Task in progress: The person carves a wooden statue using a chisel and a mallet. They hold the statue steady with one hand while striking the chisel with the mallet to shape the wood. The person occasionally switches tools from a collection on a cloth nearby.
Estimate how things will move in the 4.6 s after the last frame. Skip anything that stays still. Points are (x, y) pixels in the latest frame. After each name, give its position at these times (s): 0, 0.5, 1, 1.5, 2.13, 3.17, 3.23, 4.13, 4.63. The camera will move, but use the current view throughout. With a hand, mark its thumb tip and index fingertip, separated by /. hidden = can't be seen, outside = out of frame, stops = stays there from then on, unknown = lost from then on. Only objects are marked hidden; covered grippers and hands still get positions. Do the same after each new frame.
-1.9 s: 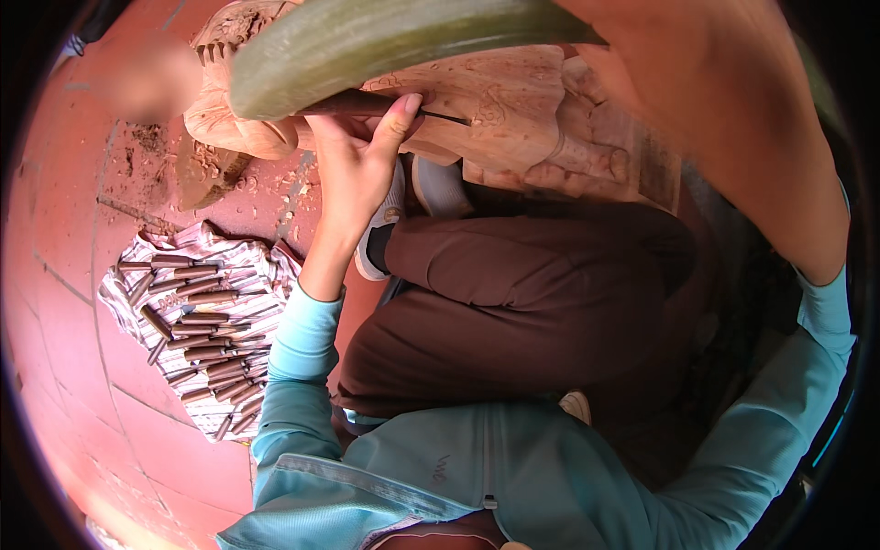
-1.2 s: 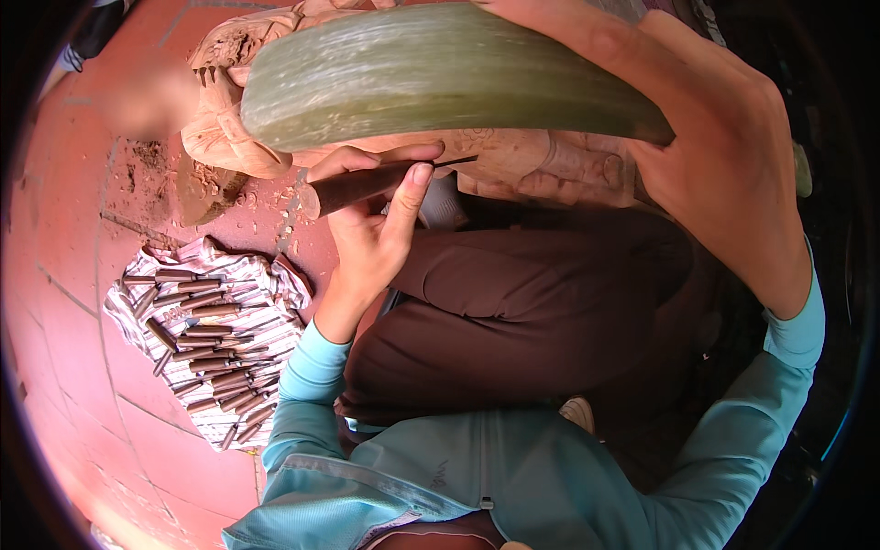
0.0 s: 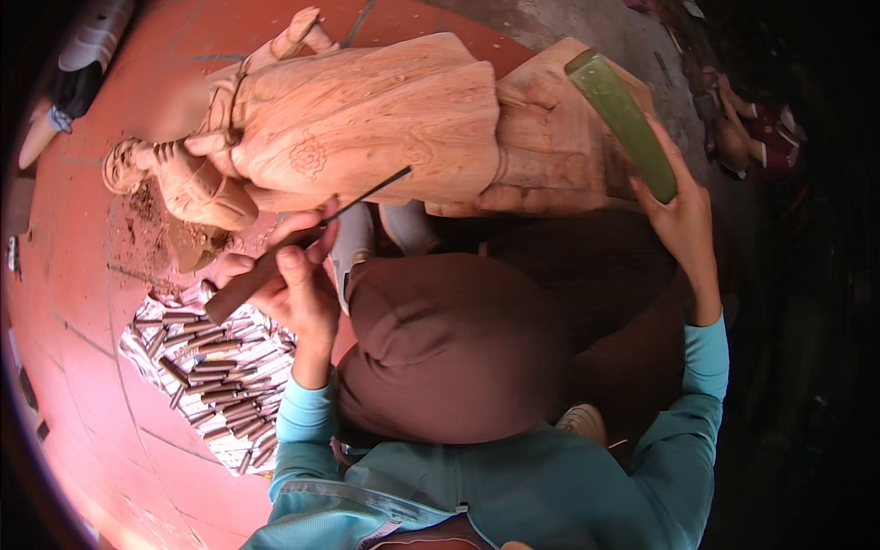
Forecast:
wood-handled chisel: (296, 245) (64, 310) (294, 193) (295, 201) (315, 203) hidden hidden hidden hidden
green bar-shaped mallet: (649, 154) (655, 191) (531, 41) (237, 139) (261, 132) (276, 175) (276, 175) (255, 191) (258, 200)
right hand: (642, 181)/(654, 116) (642, 200)/(659, 141) (557, 80)/outside (296, 139)/(191, 152) (250, 223)/(200, 242) (247, 257)/(217, 261) (248, 256)/(218, 260) (261, 273)/(241, 265) (278, 296)/(270, 281)

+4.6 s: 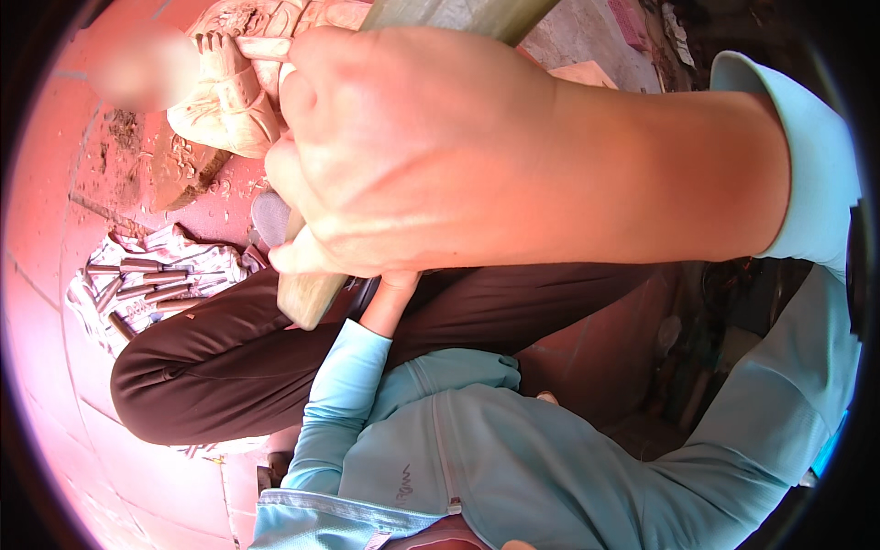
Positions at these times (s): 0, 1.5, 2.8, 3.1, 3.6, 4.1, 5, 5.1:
wood-handled chisel: hidden (477, 199) (411, 122) (386, 124) (398, 132) (392, 140) (515, 192) (523, 196)
green bar-shaped mallet: (385, 96) (639, 140) (619, 140) (619, 136) (623, 138) (622, 136) (620, 146) (620, 144)
left hand: (398, 217)/(369, 206) (472, 202)/(482, 180) (316, 108)/(367, 82) (292, 98)/(338, 90) (307, 126)/(335, 82) (285, 114)/(334, 92) (540, 240)/(547, 229) (573, 229)/(574, 218)
right hand: (366, 215)/(364, 194) (637, 155)/(646, 109) (603, 155)/(606, 137) (602, 154)/(604, 142) stops

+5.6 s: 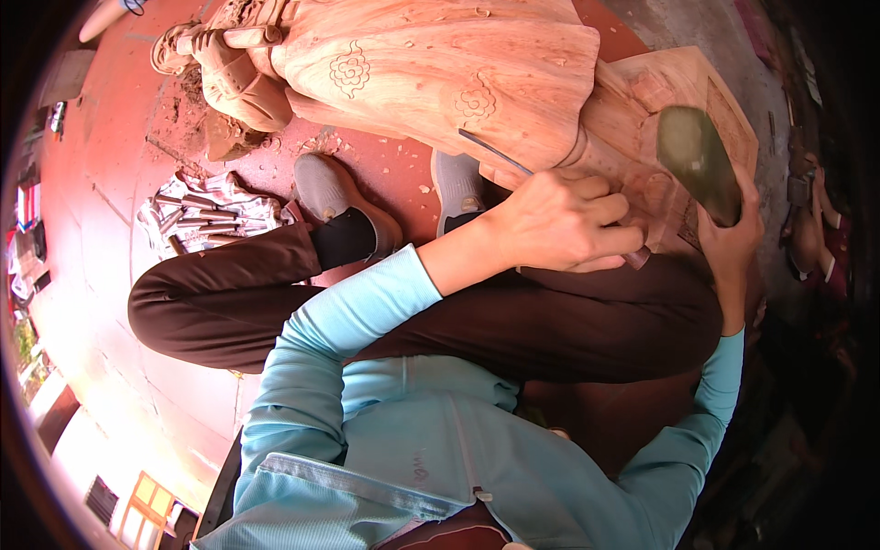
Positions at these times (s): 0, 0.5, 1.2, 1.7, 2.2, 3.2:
wood-handled chisel: (557, 192) (569, 168) (573, 156) (573, 150) (558, 136) (490, 251)
green bar-shaped mallet: (708, 176) (724, 245) (761, 223) (760, 208) (761, 206) (751, 194)
left hand: (613, 251)/(620, 230) (638, 194)/(648, 180) (652, 191)/(667, 149) (652, 178)/(681, 134) (640, 163)/(647, 113) (576, 235)/(573, 188)
right hand: (701, 188)/(732, 160) (712, 200)/(743, 186) (725, 188)/(730, 193) (721, 189)/(730, 181) (718, 190)/(738, 180) (721, 180)/(743, 173)

